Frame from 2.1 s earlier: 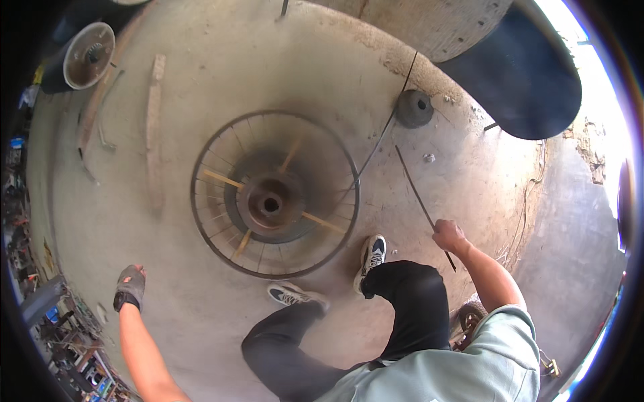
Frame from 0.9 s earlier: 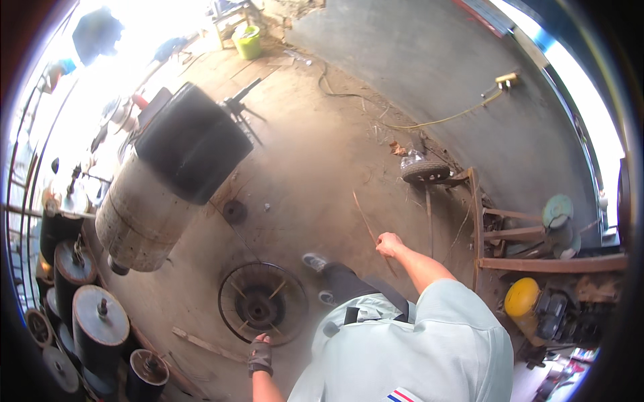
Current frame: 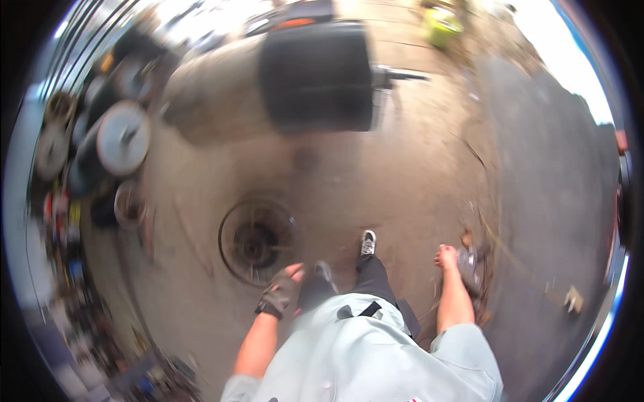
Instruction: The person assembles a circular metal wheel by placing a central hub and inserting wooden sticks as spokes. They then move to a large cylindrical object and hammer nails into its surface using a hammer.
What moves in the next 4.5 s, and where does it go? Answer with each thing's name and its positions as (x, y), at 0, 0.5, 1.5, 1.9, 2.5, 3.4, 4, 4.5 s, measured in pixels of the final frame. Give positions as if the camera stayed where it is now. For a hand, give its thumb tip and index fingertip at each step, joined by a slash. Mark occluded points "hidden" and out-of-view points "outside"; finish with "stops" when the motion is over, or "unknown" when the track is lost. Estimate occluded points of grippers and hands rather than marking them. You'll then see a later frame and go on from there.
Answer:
left hand: (300, 274)/(300, 266) (285, 318)/(284, 317) (306, 313)/(310, 316) (305, 274)/(308, 274) (320, 293)/(323, 293) (303, 246)/(301, 248) (384, 150)/(379, 153) (427, 76)/(423, 80)
right hand: (441, 243)/(439, 247) (331, 191)/(335, 192) (347, 198)/(351, 198) (355, 157)/(361, 156) (344, 170)/(341, 164) (421, 182)/(422, 181) (478, 143)/(477, 146) (509, 149)/(509, 153)

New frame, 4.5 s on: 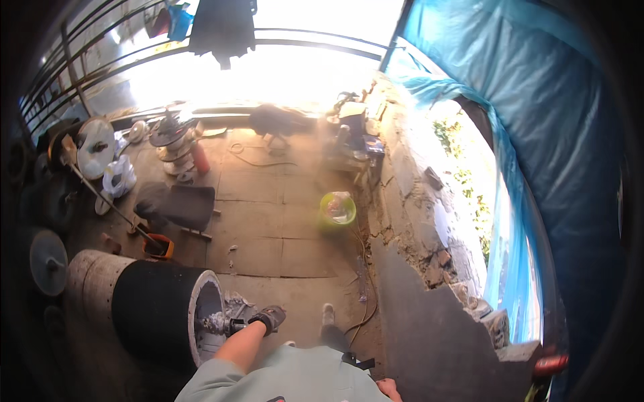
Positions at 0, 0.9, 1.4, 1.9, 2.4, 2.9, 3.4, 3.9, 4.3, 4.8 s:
left hand: (284, 312)/(281, 313) (254, 282)/(253, 282) (263, 266)/(266, 273) (253, 234)/(253, 234) (252, 267)/(251, 267) (262, 245)/(267, 245) (232, 243)/(235, 244) (169, 236)/(167, 239) (167, 246)/(159, 248) (172, 240)/(172, 243)
right hand: (374, 382)/(375, 383) (297, 188)/(299, 190) (249, 159)/(256, 157) (168, 174)/(167, 175) (174, 156)/(173, 152) (156, 172)/(157, 172) (159, 189)/(159, 192) (167, 206)/(167, 213) (171, 223)/(169, 229) (169, 225)/(166, 231)

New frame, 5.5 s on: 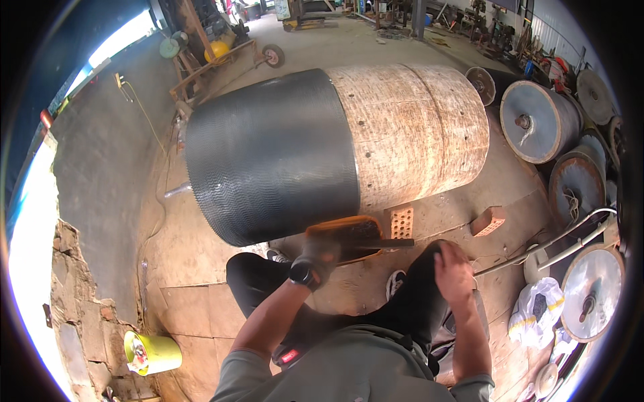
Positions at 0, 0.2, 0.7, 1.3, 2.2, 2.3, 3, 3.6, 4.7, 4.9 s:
steel-headed hammer: (364, 244) (360, 244) (357, 253) (343, 261) (364, 243) (368, 237) (405, 191) (389, 197) (387, 190) (389, 189)
small flat metal bar: hidden hidden hidden (299, 253) (288, 150) (287, 142) (282, 115) (357, 179) hidden hidden
left hand: (333, 245)/(335, 246) (330, 246)/(327, 249) (335, 251)/(327, 250) (312, 273)/(307, 253) (309, 173)/(311, 166) (306, 162)/(309, 157) (302, 131)/(308, 119) (344, 171)/(352, 155) (362, 149)/(355, 161) (356, 146)/(346, 151)
right hand: (439, 258)/(442, 246) (393, 250)/(389, 233) (394, 259)/(387, 244) (374, 269)/(381, 254) (385, 259)/(386, 250) (389, 254)/(390, 247) (407, 205)/(409, 201) (393, 212)/(398, 207) (390, 202)/(393, 198) (390, 200)/(393, 198)

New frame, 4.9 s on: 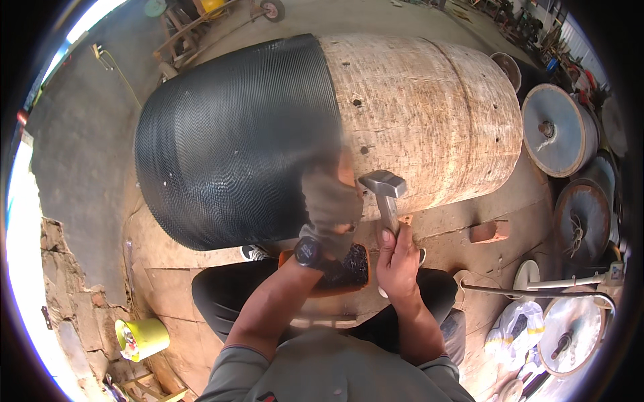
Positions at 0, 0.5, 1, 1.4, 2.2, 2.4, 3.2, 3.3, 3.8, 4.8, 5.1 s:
steel-headed hammer: (387, 205) (399, 212) (386, 202) (423, 229) (390, 198) (452, 248) (394, 188) (426, 213) (389, 184) (376, 192) (382, 189)
left hand: (351, 156)/(337, 157) (337, 259)/(331, 251) (331, 270)/(329, 270) (317, 213)/(313, 202) (297, 148)/(302, 130) (299, 145)/(306, 126) (300, 132)/(301, 117) (297, 123)/(295, 109) (268, 107)/(272, 86) (352, 171)/(339, 132) (352, 167)/(325, 140)
right hand: (386, 229)/(391, 226) (389, 230)/(392, 229) (389, 234)/(391, 232) (392, 236)/(395, 231) (389, 227)/(393, 229) (406, 234)/(404, 233) (391, 220)/(396, 217) (395, 219)/(399, 216) (386, 212)/(393, 214) (377, 224)/(386, 218) (386, 225)/(393, 221)

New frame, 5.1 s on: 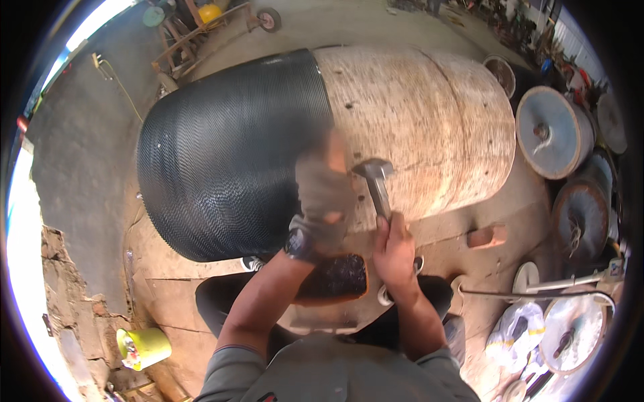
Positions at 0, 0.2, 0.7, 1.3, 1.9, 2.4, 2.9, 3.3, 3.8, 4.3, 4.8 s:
steel-headed hammer: (377, 189) (374, 189) (430, 218) (452, 240) (421, 204) (386, 181) (407, 208) (377, 207) (378, 199) (375, 193) (385, 193)
left hand: (347, 169)/(320, 142) (348, 226)/(340, 206) (344, 270)/(340, 269) (346, 262)/(340, 255) (272, 157)/(272, 147) (272, 156)/(273, 143) (264, 144)/(263, 128) (326, 180)/(334, 162) (334, 179)/(333, 149) (348, 174)/(335, 148) (344, 279)/(340, 269)
right hand: (382, 224)/(389, 220) (384, 225)/(389, 222) (388, 221)/(390, 220) (402, 226)/(398, 224) (395, 223)/(396, 221) (384, 218)/(392, 216) (381, 210)/(391, 202) (383, 235)/(390, 224) (377, 231)/(385, 223) (382, 225)/(387, 218) (385, 226)/(389, 222)

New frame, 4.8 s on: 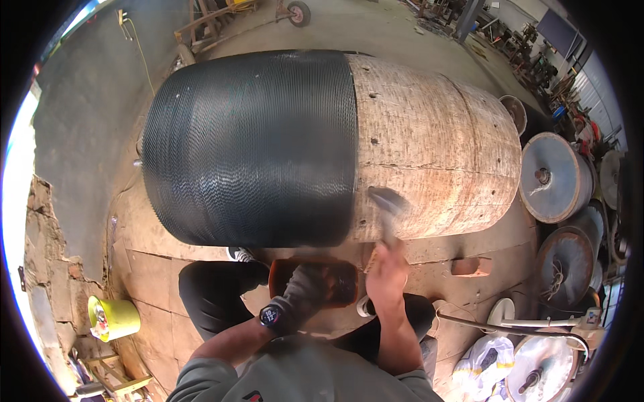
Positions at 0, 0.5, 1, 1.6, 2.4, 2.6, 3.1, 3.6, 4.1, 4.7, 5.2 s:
steel-headed hammer: (387, 218) (429, 255) (382, 216) (393, 213) (396, 216) (385, 218) (378, 221) (380, 219) (402, 229) (433, 256) (381, 214)
left hand: (331, 290)/(328, 280) (335, 284)/(331, 278) (309, 182)/(309, 168) (307, 153)/(313, 136) (296, 126)/(292, 109) (298, 141)/(304, 121) (339, 197)/(349, 166) (359, 186)/(352, 157) (350, 225)/(339, 188) (346, 288)/(343, 283) (316, 202)/(324, 182)
right hand: (382, 250)/(385, 246) (393, 261)/(390, 257) (382, 252)/(384, 250) (385, 241)/(391, 243) (383, 236)/(388, 230) (380, 242)/(386, 238) (375, 250)/(383, 244) (372, 248)/(383, 240) (388, 249)/(389, 249) (388, 253)/(390, 247) (381, 246)/(384, 249)

